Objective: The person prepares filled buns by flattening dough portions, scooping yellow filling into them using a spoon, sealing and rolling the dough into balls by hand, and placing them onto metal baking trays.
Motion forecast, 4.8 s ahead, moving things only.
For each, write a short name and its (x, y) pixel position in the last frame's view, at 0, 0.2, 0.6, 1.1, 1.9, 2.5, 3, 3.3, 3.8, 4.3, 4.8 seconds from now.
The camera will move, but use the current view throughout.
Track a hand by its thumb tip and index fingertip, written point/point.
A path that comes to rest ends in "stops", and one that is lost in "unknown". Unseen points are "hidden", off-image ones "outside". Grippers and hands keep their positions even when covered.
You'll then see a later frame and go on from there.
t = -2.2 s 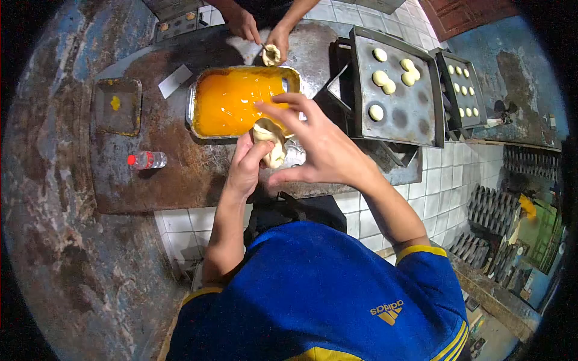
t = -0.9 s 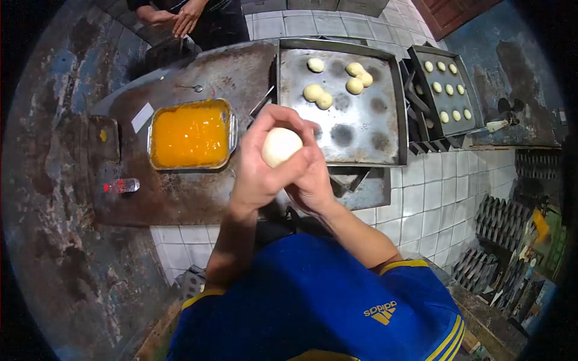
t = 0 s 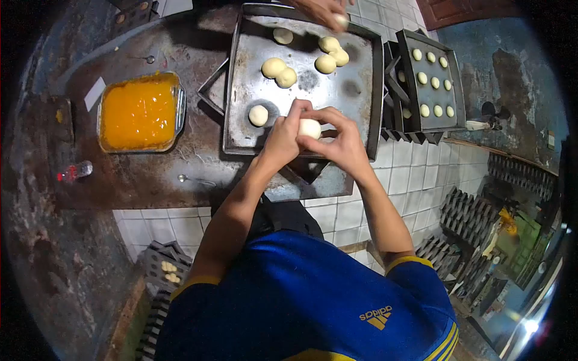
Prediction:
pale dough bun: (309, 129) (307, 120) stops
pale dough bun: (286, 78) (286, 78) (286, 78) (280, 86) (154, 139) (105, 183) (104, 178) (103, 183) (108, 173) (110, 174) (116, 195)
metal spoon: (194, 180) (194, 180) (194, 180) (194, 180) (194, 180) (194, 180) (169, 152) (141, 96) (133, 152) (188, 171) hidden
left hand: (320, 134)/(308, 108) (302, 143)/(288, 101) (265, 139)/(256, 121) (270, 101)/(275, 77) (108, 124)/(141, 116) (120, 184)/(111, 168) (107, 183)/(99, 172) (105, 187)/(99, 178) (110, 180)/(106, 169) (115, 181)/(112, 173) (125, 216)/(128, 191)
right hand: (304, 142)/(305, 116) (306, 127)/(306, 112) (296, 118)/(296, 94) (290, 89)/(283, 81) (135, 124)/(145, 125) (76, 181)/(89, 174) (169, 159)/(168, 152) (145, 104)/(140, 97) (128, 161)/(127, 157) (185, 187)/(182, 173) (106, 218)/(103, 192)

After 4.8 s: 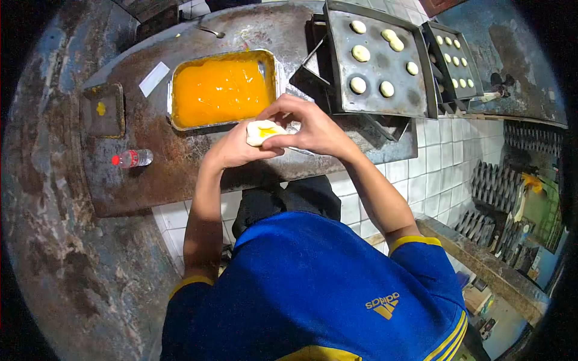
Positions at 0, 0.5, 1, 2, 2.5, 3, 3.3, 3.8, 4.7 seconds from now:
pale dough bun: (265, 133) (301, 113) (368, 105) (399, 96) (401, 97) (402, 86) (414, 84) (448, 101) (424, 98)
left hand: (276, 157)/(280, 129) (334, 134)/(324, 105) (387, 97)/(384, 89) (421, 89)/(417, 90) (432, 94)/(420, 85) (434, 79)/(420, 74) (456, 83)/(450, 68) (492, 106)/(486, 78) (416, 99)/(410, 74)
right hand: (269, 148)/(264, 119) (329, 108)/(323, 98) (410, 101)/(404, 87) (433, 104)/(431, 87) (448, 94)/(436, 85) (439, 88)/(429, 76) (450, 99)/(439, 79) (480, 101)/(470, 86) (419, 101)/(417, 85)

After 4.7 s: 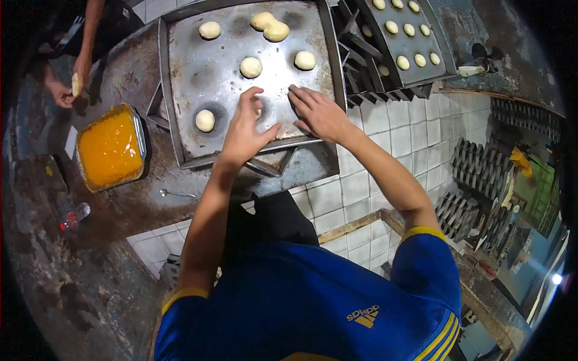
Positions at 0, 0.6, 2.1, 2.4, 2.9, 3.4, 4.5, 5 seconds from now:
pale dough bun: (293, 122) (305, 108) stops
pale dough bun: (275, 32) (273, 31) (152, 283) (119, 319) (115, 294) (107, 236) (87, 223) (106, 235)
metal spoon: (176, 193) (176, 193) (176, 193) (176, 193) (174, 193) (171, 193) (83, 225) (166, 198)
left hand: (276, 127)/(258, 90) (260, 41)/(266, 16) (127, 287)/(146, 275) (107, 335)/(110, 311) (95, 295)/(95, 281) (109, 243)/(104, 237) (87, 229)/(82, 222) (108, 243)/(104, 236)
right hand: (299, 119)/(295, 93) (277, 34)/(274, 29) (162, 302)/(158, 286) (126, 340)/(120, 326) (101, 320)/(104, 309) (173, 198)/(174, 189) (84, 230)/(80, 228) (166, 201)/(164, 191)

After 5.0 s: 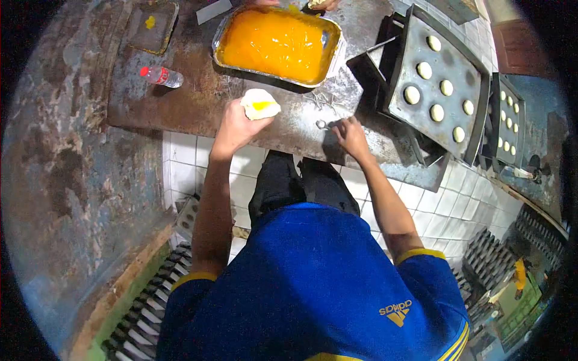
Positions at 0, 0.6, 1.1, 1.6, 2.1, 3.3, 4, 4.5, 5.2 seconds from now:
pale dough bun: (260, 105) (315, 145) (257, 144) (208, 143) (221, 136) (485, 114) (472, 84) (467, 74) (474, 78)
left hand: (272, 114)/(264, 103) (318, 151)/(319, 130) (260, 135)/(272, 113) (225, 139)/(233, 112) (203, 133)/(217, 104) (482, 129)/(484, 99) (443, 87)/(436, 56) (368, 85)/(353, 59) (255, 150)/(240, 134)
right hand: (333, 127)/(337, 117) (332, 138)/(324, 126) (247, 177)/(242, 123) (218, 154)/(217, 121) (233, 136)/(237, 108) (493, 129)/(499, 105) (468, 75)/(479, 70) (465, 68)/(473, 65) (344, 145)/(349, 138)

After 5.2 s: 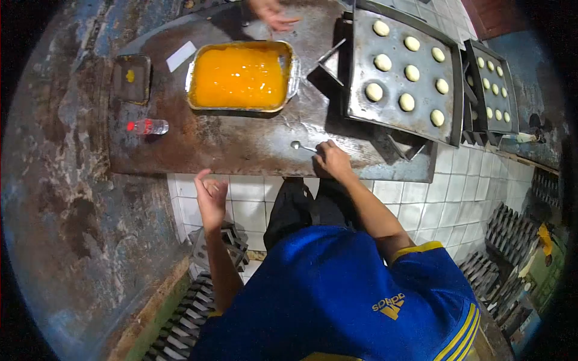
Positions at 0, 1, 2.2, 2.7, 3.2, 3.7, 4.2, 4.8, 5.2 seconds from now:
pale dough bun: hidden hidden (393, 87) (370, 100) (233, 101) (228, 126) (193, 145) (181, 151) (187, 134)
metal spoon: (305, 148) (309, 149) (309, 149) (309, 149) (309, 149) (301, 144) (293, 139) (245, 104) (206, 121)
right hand: (315, 159)/(320, 151) (390, 153)/(392, 147) (397, 87)/(394, 83) (371, 113)/(369, 93) (231, 72)/(237, 80) (209, 95)/(233, 98) (298, 146)/(292, 136) (245, 106)/(241, 102) (208, 120)/(200, 116)

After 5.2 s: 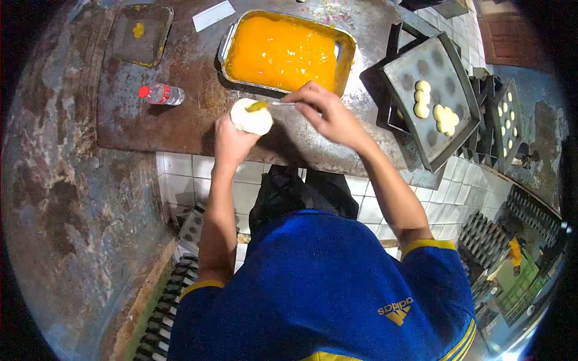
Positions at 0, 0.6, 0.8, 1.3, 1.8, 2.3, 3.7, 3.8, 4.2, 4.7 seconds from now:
pale dough bun: (251, 116) (284, 126) (314, 142) (317, 127) (335, 133) (367, 128) (472, 154) (466, 149) (445, 139) (441, 138)
metal spoon: (273, 104) (341, 149) stops
left hand: (265, 123)/(255, 110) (302, 139)/(293, 124) (318, 156)/(315, 135) (328, 134)/(331, 120) (348, 140)/(345, 116) (365, 110)/(360, 96) (469, 162)/(474, 143) (460, 151)/(463, 133) (427, 132)/(427, 132) (390, 154)/(387, 141)
right hand: (301, 109)/(289, 101) (343, 151)/(347, 139) (316, 177)/(322, 121) (340, 146)/(353, 97) (351, 142)/(349, 115) (380, 143)/(379, 116) (474, 159)/(474, 149) (464, 152)/(465, 144) (445, 144)/(449, 135) (442, 131)/(437, 135)

